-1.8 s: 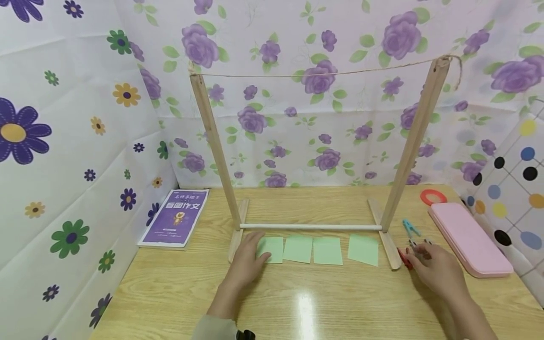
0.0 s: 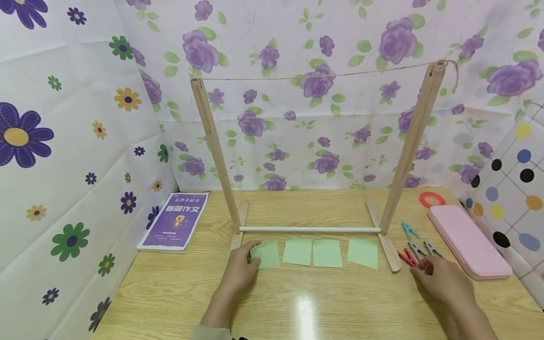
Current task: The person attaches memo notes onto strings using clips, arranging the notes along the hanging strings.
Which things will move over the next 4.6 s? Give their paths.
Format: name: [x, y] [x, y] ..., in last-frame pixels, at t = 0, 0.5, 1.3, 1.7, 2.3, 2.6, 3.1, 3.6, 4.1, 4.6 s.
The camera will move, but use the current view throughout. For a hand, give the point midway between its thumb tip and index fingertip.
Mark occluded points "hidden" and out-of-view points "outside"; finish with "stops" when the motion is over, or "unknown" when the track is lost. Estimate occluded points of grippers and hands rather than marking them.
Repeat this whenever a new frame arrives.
green memo note: [266, 254] [262, 251] [262, 251] [254, 245] [250, 233] [249, 228] [249, 216] [248, 197] [244, 172] [239, 153]
red clothespin: [409, 258] [413, 252] [418, 271] [425, 269] [421, 247] [411, 235] [391, 213] [367, 190] [339, 159] [306, 126]
left hand: [258, 249] [256, 248] [257, 247] [248, 239] [244, 232] [242, 229] [241, 219] [237, 202] [232, 180] [228, 165]
right hand: [407, 266] [411, 263] [419, 276] [422, 275] [419, 246] [412, 228] [393, 208] [370, 182] [342, 151] [310, 116]

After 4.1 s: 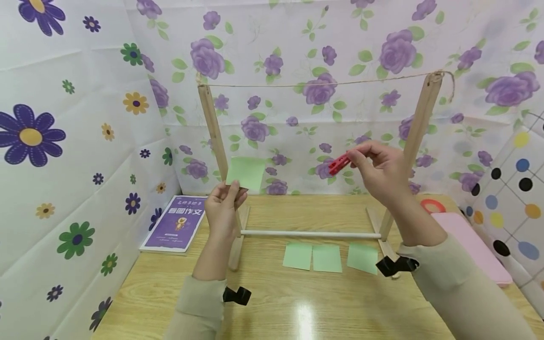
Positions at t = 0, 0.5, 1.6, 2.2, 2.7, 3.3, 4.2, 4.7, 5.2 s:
green memo note: [246, 175] [243, 157] [236, 135] [231, 122] [229, 117] [229, 117] [223, 123] stops
red clothespin: [340, 163] [309, 131] [242, 66] [224, 79] [227, 88] [227, 91] stops
left hand: [235, 182] [232, 168] [229, 152] [223, 140] [220, 135] [221, 137] [221, 141] [222, 145] [227, 174]
right hand: [343, 156] [312, 121] [236, 54] [215, 67] [218, 78] [216, 82] [263, 142] [306, 190] [345, 213]

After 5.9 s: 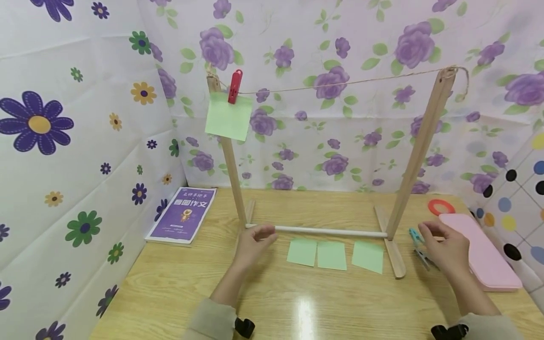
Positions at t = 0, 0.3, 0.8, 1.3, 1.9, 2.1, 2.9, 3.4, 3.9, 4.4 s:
green memo note: [302, 252] [302, 252] [305, 252] [302, 256] [300, 253] [298, 250] [284, 229] [284, 220] [289, 205] [288, 189]
gray clothespin: [422, 257] [422, 257] [421, 253] [426, 257] [433, 258] [428, 250] [419, 241] [396, 225] [379, 207] [369, 191]
left hand: [273, 230] [282, 237] [292, 245] [289, 249] [284, 256] [283, 249] [275, 231] [276, 225] [276, 210] [275, 195]
right hand: [412, 224] [409, 234] [407, 249] [412, 255] [423, 259] [422, 250] [413, 236] [393, 223] [376, 205] [368, 186]

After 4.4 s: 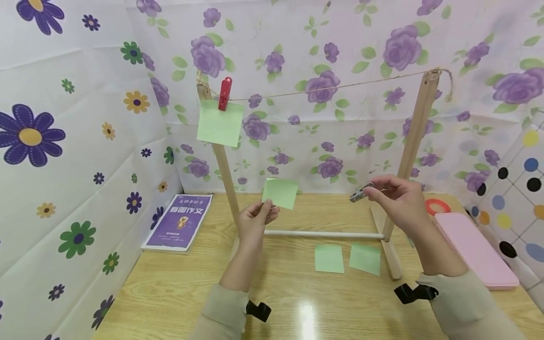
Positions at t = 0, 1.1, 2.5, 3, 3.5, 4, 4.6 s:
green memo note: [280, 194] [281, 155] [278, 132] [273, 127] stops
gray clothespin: [361, 193] [331, 152] [283, 88] [278, 95] [274, 100] stops
left hand: [269, 200] [269, 165] [267, 146] [263, 143] stops
right hand: [361, 188] [334, 143] [278, 77] [270, 85] [267, 90] stops

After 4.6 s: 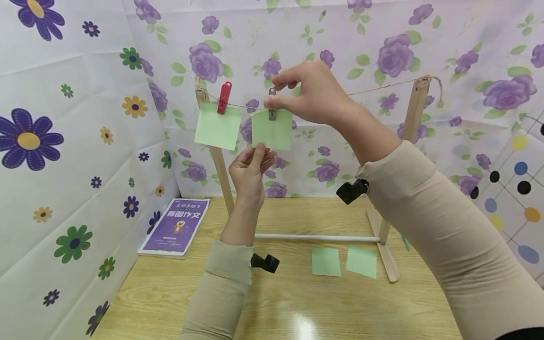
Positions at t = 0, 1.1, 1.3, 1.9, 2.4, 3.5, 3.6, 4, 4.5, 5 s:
green memo note: [326, 262] [326, 262] [326, 262] [326, 262] [326, 262] [326, 262] [326, 262] [326, 263] [318, 269] [315, 270]
left hand: [261, 146] [264, 148] [263, 157] [280, 211] [288, 235] [308, 251] [309, 251] [311, 257] [306, 266] [303, 270]
right hand: [266, 97] [293, 130] [300, 155] [337, 210] [363, 226] [402, 241] [403, 244] [402, 255] [411, 261] [426, 273]

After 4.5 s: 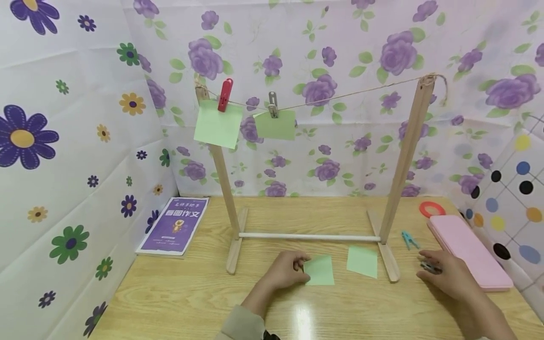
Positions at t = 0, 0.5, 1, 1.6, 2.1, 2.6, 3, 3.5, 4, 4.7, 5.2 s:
green memo note: [319, 270] [316, 270] [315, 268] [313, 256] [310, 232] [306, 214] [309, 197] [316, 182] [319, 168] [319, 150] [323, 142]
gray clothespin: [429, 267] [433, 270] [427, 257] [421, 243] [403, 228] [388, 218] [383, 199] [379, 181] [380, 149] [356, 117] [344, 87]
left hand: [306, 266] [303, 270] [303, 269] [299, 256] [294, 231] [296, 216] [301, 203] [303, 190] [302, 177] [307, 165] [312, 159]
right hand: [411, 261] [427, 273] [423, 257] [414, 238] [398, 226] [386, 216] [379, 198] [377, 179] [378, 147] [356, 109] [341, 77]

